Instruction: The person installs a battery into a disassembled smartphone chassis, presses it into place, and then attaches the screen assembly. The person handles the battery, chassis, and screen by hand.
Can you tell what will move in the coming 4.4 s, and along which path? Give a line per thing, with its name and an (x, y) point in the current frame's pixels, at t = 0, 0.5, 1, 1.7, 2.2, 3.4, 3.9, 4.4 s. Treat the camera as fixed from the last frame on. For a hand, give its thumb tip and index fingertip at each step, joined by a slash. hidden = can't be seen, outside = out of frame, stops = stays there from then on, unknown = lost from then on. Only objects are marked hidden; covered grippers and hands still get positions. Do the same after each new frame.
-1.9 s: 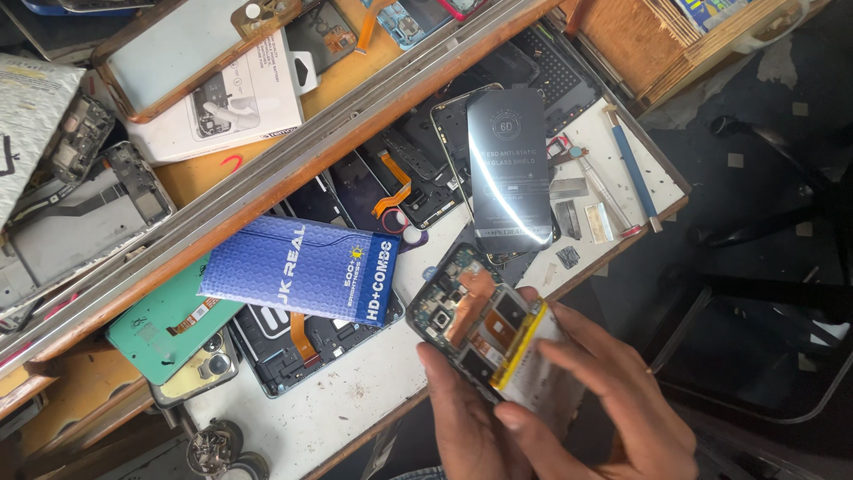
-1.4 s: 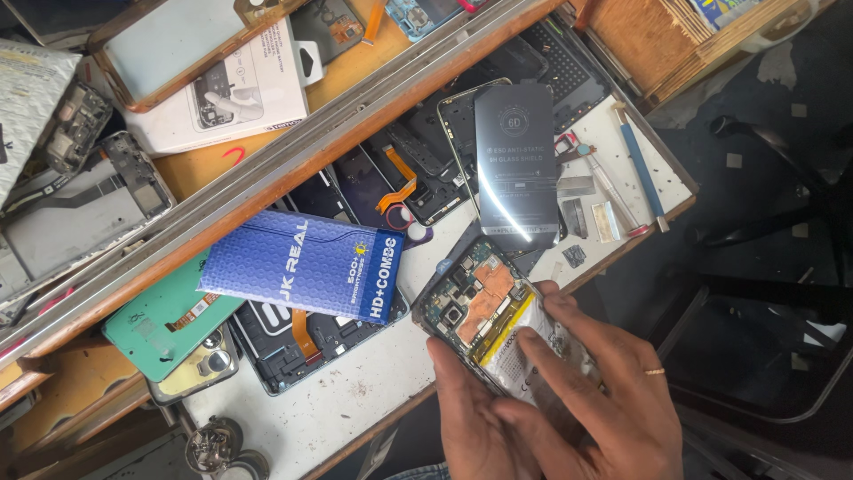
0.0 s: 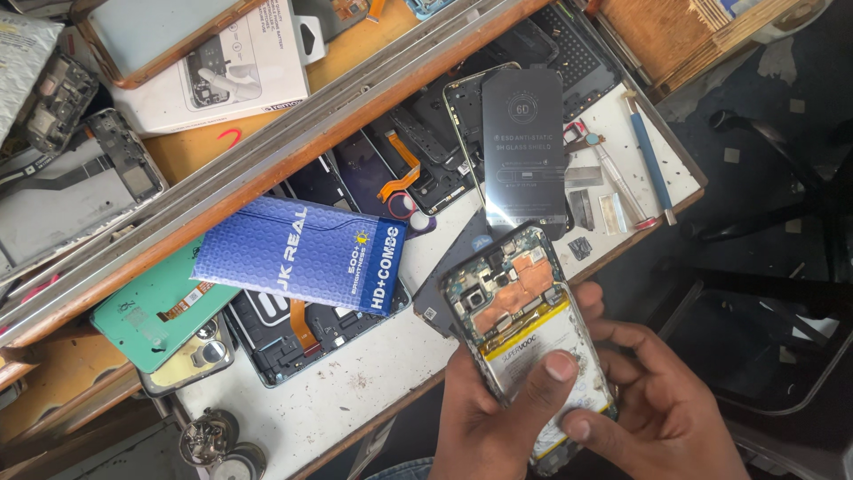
open smartphone chassis: (529, 344) (521, 352) (538, 360) (549, 360) (551, 361) (548, 364) stops
silver phone battery with yellow edges: (549, 380) (529, 387) (539, 390) (550, 395) stops
left hand: (569, 349)/(569, 290) (526, 329)/(551, 286) (581, 363)/(558, 282) (571, 362)/(544, 292) (522, 307)/(551, 289) (517, 300)/(555, 315) (514, 301)/(557, 312) (516, 297)/(577, 328)
right hand: (576, 411)/(580, 335) (550, 428)/(573, 382) (569, 378)/(575, 351) (571, 379)/(578, 339) (566, 377)/(568, 355) (559, 378)/(561, 346) (562, 382)/(559, 353) (559, 383)/(558, 353)

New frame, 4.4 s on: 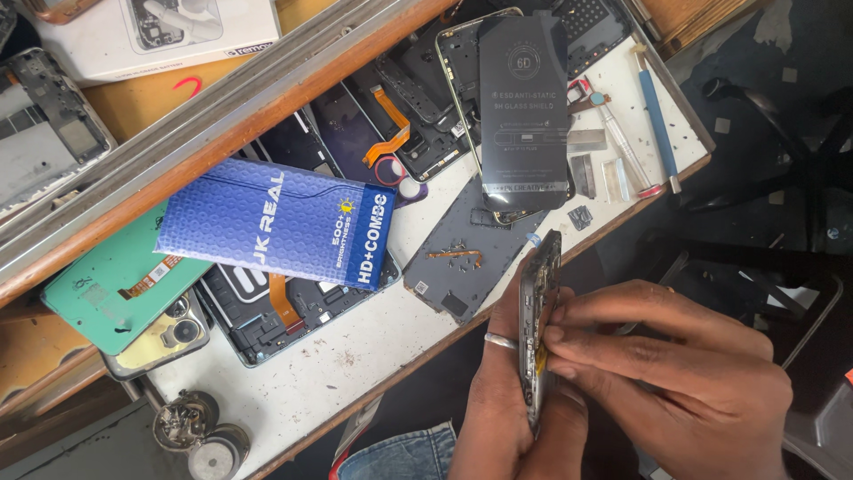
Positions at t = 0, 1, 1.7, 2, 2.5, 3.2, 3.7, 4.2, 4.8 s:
silver phone battery with yellow edges: (541, 373) (545, 390) (549, 395) (584, 406) (720, 424) (607, 438) (615, 422) (612, 417) (628, 437)
left hand: (509, 270)/(569, 301) (469, 357)/(535, 274) (444, 346)/(531, 281) (444, 336)/(533, 277) (451, 321)/(535, 274) (479, 328)/(536, 278) (494, 334)/(527, 281) (479, 332)/(525, 282) (493, 353)/(523, 274)
right hand: (557, 360)/(556, 329) (569, 311)/(579, 285) (599, 302)/(605, 309) (651, 327)/(648, 334) (811, 343)/(657, 303) (571, 371)/(569, 336) (578, 355)/(579, 319) (568, 354)/(571, 312) (575, 369)/(569, 319)

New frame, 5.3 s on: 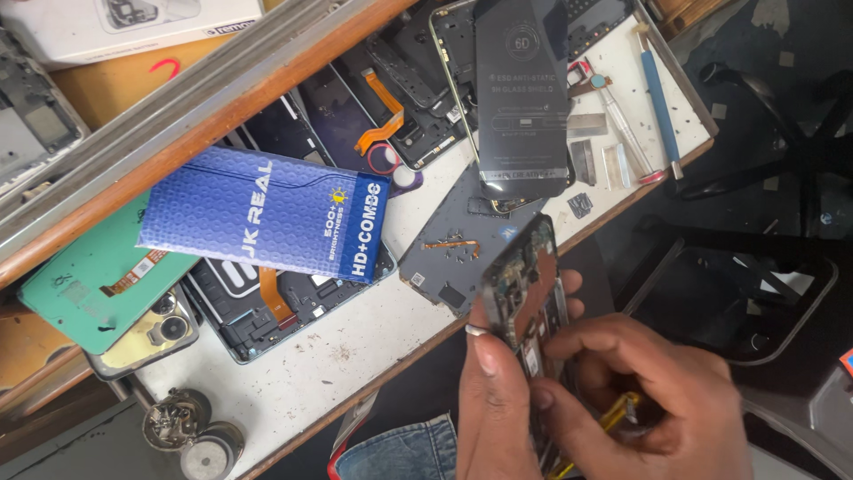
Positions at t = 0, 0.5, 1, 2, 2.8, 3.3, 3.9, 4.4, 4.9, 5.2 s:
open smartphone chassis: (537, 344) (545, 352) (542, 346) (541, 345) (550, 352) (555, 355) (551, 357) (548, 367) (538, 363) (526, 352)
silver phone battery with yellow edges: (613, 424) (617, 430) (612, 421) (603, 409) (609, 407) (622, 411) (623, 414) (666, 397) (696, 385) (670, 351)
left hand: (465, 340)/(522, 269) (460, 339)/(536, 278) (467, 335)/(531, 269) (464, 310)/(547, 266) (518, 300)/(569, 277) (562, 379)/(573, 282) (564, 373)/(533, 286) (557, 397)/(574, 304) (517, 317)/(548, 279) (502, 291)/(543, 267)
right hand: (549, 387)/(564, 351) (554, 377)/(577, 324) (553, 364)/(563, 307) (546, 354)/(557, 310) (544, 356)/(551, 338) (558, 382)/(561, 356) (558, 360)/(570, 325) (569, 388)/(569, 342) (772, 285)/(660, 313) (714, 335)/(705, 298)

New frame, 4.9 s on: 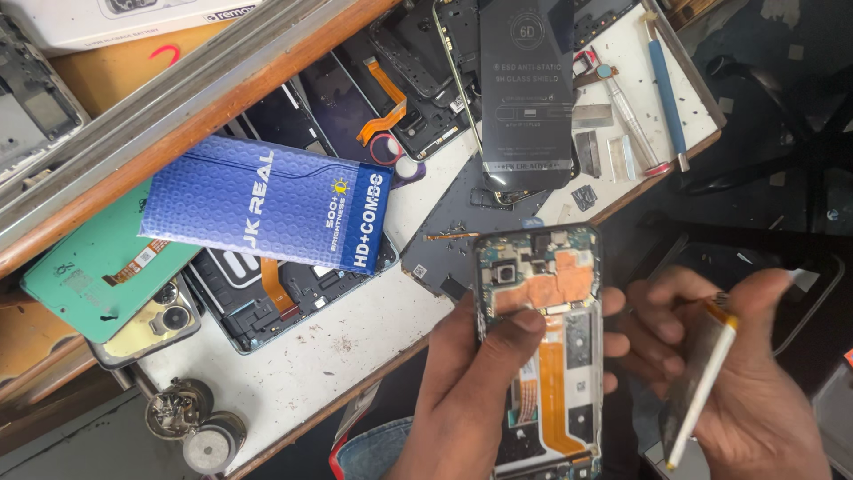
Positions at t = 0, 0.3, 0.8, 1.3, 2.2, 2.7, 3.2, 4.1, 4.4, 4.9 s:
open smartphone chassis: (540, 356) (528, 345) (522, 333) (526, 334) (497, 318) (478, 296) (470, 305) (476, 291) (468, 286) (492, 288)
silver phone battery with yellow edges: (698, 380) (672, 346) (571, 439) (546, 419) (673, 412) (534, 390) (545, 363) (549, 328) (576, 345) (544, 327)
left hand: (519, 310)/(551, 272) (504, 284)/(546, 261) (499, 277)/(540, 253) (497, 283)/(537, 252) (464, 267)/(503, 232) (452, 275)/(470, 222) (432, 278)/(454, 233) (440, 277)/(454, 233) (427, 267)/(448, 224) (456, 275)/(481, 232)
right hand: (777, 280)/(663, 308) (717, 329)/(709, 293) outside/(601, 476) outside/(561, 453) (671, 354)/(686, 285) (557, 390)/(564, 333) (551, 351)/(567, 323) (535, 398)/(540, 340) (571, 409)/(572, 354) (530, 398)/(540, 351)

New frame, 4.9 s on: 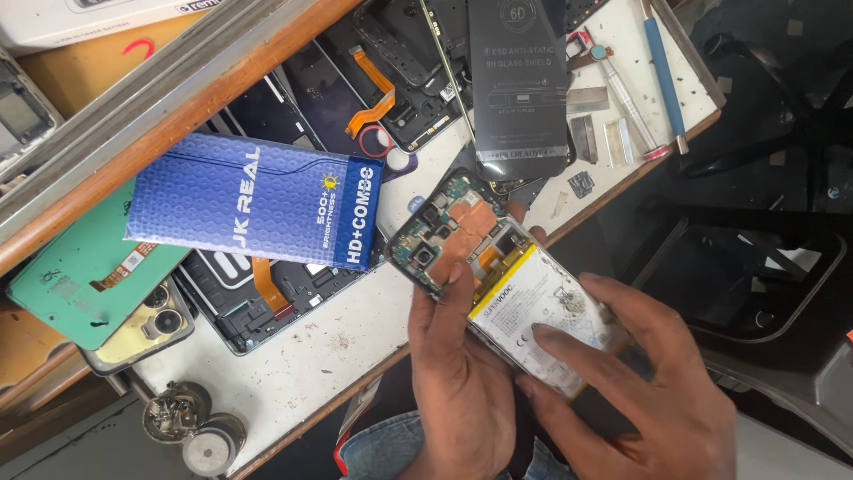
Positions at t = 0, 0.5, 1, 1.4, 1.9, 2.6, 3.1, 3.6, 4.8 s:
open smartphone chassis: (490, 280) (501, 280) (515, 285) (519, 288) (514, 285) (528, 291) (534, 297) (509, 281) (466, 281)
silver phone battery with yellow edges: (544, 317) (538, 304) (549, 322) (546, 325) (541, 318) (549, 326) (552, 334) (539, 315) (508, 310)
left hand: (453, 268)/(478, 224) (454, 270)/(479, 218) (473, 268)/(502, 220) (486, 266)/(511, 223) (479, 255)/(510, 227) (510, 268)/(528, 231) (499, 275)/(534, 233) (476, 281)/(496, 229) (438, 298)/(419, 247)
right hand: (532, 389)/(541, 342) (508, 371)/(514, 321) (579, 360)/(566, 304) (570, 360)/(575, 327) (565, 354)/(575, 331) (579, 363)/(580, 346) (574, 374)/(579, 336) (520, 388)/(605, 299) (507, 375)/(580, 306)

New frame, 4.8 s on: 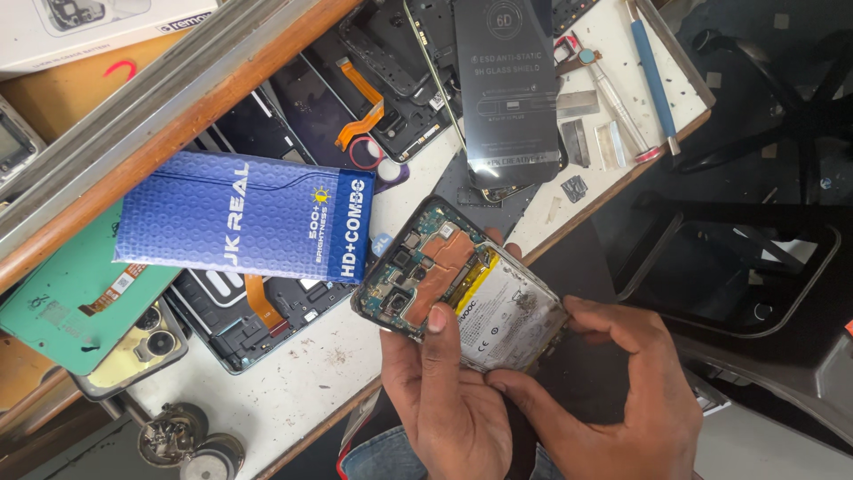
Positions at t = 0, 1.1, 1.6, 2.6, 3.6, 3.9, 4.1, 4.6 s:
open smartphone chassis: (464, 288) (474, 293) (478, 305) (515, 320) (555, 358) (545, 352) (542, 351) (535, 359)
silver phone battery with yellow edges: (507, 317) (522, 338) (514, 365) (598, 377) (615, 396) (615, 396) (615, 396) hidden
left hand: (435, 307)/(415, 256) (446, 310)/(440, 279) (434, 303)/(438, 273) (501, 307)/(485, 247) (465, 328)/(531, 265) (467, 326)/(527, 264) (457, 315)/(524, 263) (457, 295)/(531, 257)
right hand: (508, 381)/(579, 309) (512, 386)/(554, 328) (531, 382)/(540, 364) (617, 379)/(633, 358) (553, 383)/(571, 337) (538, 377)/(554, 350) (572, 379)/(593, 364) (592, 416)/(591, 403)

